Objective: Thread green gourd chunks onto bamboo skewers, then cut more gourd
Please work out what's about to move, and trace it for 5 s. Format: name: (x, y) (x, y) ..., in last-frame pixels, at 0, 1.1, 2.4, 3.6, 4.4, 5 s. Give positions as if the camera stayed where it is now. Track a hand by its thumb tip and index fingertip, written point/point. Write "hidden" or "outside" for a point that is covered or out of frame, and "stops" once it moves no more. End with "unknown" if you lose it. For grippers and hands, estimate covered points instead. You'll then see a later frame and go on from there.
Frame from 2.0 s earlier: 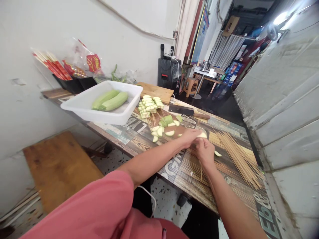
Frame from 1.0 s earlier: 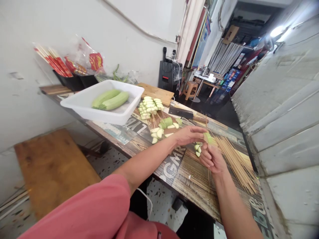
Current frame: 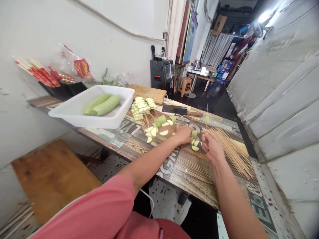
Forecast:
bamboo skewer: (207, 130) (204, 129) (184, 135) (182, 137) (186, 137) (210, 130)
green gourd chunk: (207, 119) (204, 121) (181, 129) (180, 130) (185, 129) (212, 124)
green gourd chunk: hidden (188, 119) (176, 114) (179, 117) (197, 118) (214, 119)
left hand: (193, 138)/(193, 133) (189, 123)/(189, 117) (174, 112)/(176, 112) (177, 114)/(179, 115) unknown
right hand: (204, 132)/(203, 132) (201, 133)/(199, 132) (185, 142)/(181, 140) (182, 141)/(179, 144) (185, 141)/(181, 144) (209, 133)/(204, 133)

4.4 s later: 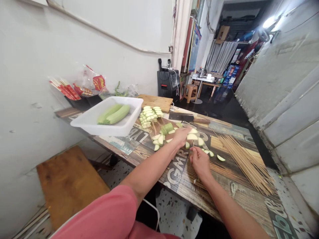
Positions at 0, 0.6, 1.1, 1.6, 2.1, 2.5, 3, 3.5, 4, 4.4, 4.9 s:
bamboo skewer: (193, 145) (219, 138) (208, 139) (193, 144) stops
green gourd chunk: (192, 137) (221, 132) (206, 130) (192, 137) (192, 138) (192, 138) (191, 137) (192, 138) (190, 139) (190, 138) (192, 138)
green gourd chunk: (204, 125) (222, 126) (207, 124) (190, 131) (190, 132) (191, 132) (190, 131) (191, 132) (188, 133) (189, 132) (191, 132)
green gourd chunk: hidden (201, 143) (192, 123) (185, 120) (186, 121) (187, 121) (186, 121) (187, 121) (184, 124) (187, 125) (190, 127)
right hand: (193, 149)/(189, 152) (218, 141)/(213, 141) (205, 143)/(201, 145) (194, 150)/(191, 154) stops

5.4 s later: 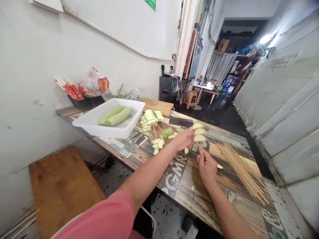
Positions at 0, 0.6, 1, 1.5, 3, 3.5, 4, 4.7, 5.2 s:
bamboo skewer: (201, 144) (198, 145) (199, 146) (200, 149) (215, 147) (210, 147) (205, 146) (211, 147) (206, 149)
green gourd chunk: (200, 138) (198, 138) (199, 140) (199, 145) (214, 144) (210, 143) (205, 143) (210, 144) (206, 145)
green gourd chunk: (200, 131) (196, 132) (197, 133) (196, 133) (214, 137) (209, 137) (203, 137) (210, 138) (205, 139)
green gourd chunk: (198, 125) (196, 126) (197, 127) (195, 126) (214, 132) (209, 131) (203, 130) (210, 132) (205, 132)
small green gourd chunk: hidden hidden hidden hidden hidden (177, 135) (188, 131) hidden hidden
left hand: (192, 128)/(196, 130) (197, 135)/(199, 135) (198, 137)/(198, 138) (196, 129)/(198, 134) (183, 147)/(186, 143) (174, 143)/(174, 143) (188, 135)/(191, 131) (188, 135)/(189, 137) (191, 125)/(191, 125)
right hand: (201, 152)/(197, 151) (200, 151)/(195, 151) (199, 151)/(195, 154) (200, 151)/(196, 153) (215, 147)/(209, 148) unknown

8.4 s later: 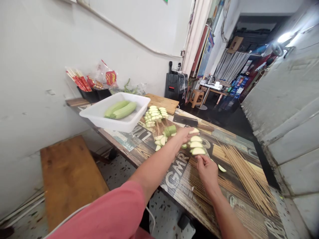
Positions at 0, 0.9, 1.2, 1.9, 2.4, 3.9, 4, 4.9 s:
bamboo skewer: (199, 154) (202, 153) (205, 150) (204, 149) (191, 137) (192, 145) (193, 144) (270, 166)
green gourd chunk: (198, 151) (201, 150) (204, 147) (204, 146) (189, 134) (191, 142) (193, 141) (271, 164)
green gourd chunk: (196, 145) (199, 143) (203, 140) (202, 138) (189, 128) (192, 136) (193, 134) (283, 157)
green gourd chunk: (196, 139) (199, 138) (205, 133) (202, 132) (187, 123) (190, 130) (192, 129) (291, 149)
green gourd chunk: (194, 131) (198, 132) (204, 126) (201, 126) (185, 118) (190, 125) (192, 124) (303, 139)
skewer of gourd chunks: hidden hidden hidden hidden (152, 114) (153, 113) (154, 112) (277, 142)
right hand: (198, 156)/(194, 158) (200, 155)/(197, 157) (204, 152)/(199, 156) (204, 151)/(201, 153) (188, 139)/(189, 141) (191, 146)/(190, 147) (192, 145)/(191, 147) (265, 171)/(255, 164)

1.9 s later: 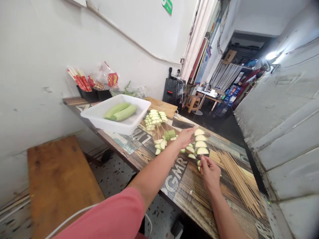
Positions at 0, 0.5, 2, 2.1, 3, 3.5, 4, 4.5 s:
bamboo skewer: (202, 154) (190, 143) (191, 150) (192, 149) (260, 171) hidden hidden hidden
green gourd chunk: (202, 151) (189, 140) (190, 147) (192, 146) (261, 170) hidden hidden hidden
green gourd chunk: (201, 144) (189, 134) (191, 141) (193, 140) (271, 163) hidden hidden hidden
green gourd chunk: (201, 138) (187, 129) (190, 136) (191, 135) (277, 157) hidden hidden hidden
green gourd chunk: (199, 132) (186, 124) (190, 131) (191, 130) (287, 149) hidden hidden hidden
skewer of gourd chunks: hidden (153, 118) (154, 118) (155, 116) (266, 151) hidden hidden hidden
left hand: (197, 128)/(200, 129) (164, 128)/(160, 131) (158, 128)/(158, 129) (158, 127)/(158, 128) (241, 170)/(234, 177) outside unknown
right hand: (202, 157)/(199, 158) (187, 144)/(188, 146) (191, 151)/(189, 152) (192, 150)/(190, 152) (257, 176)/(248, 169) unknown

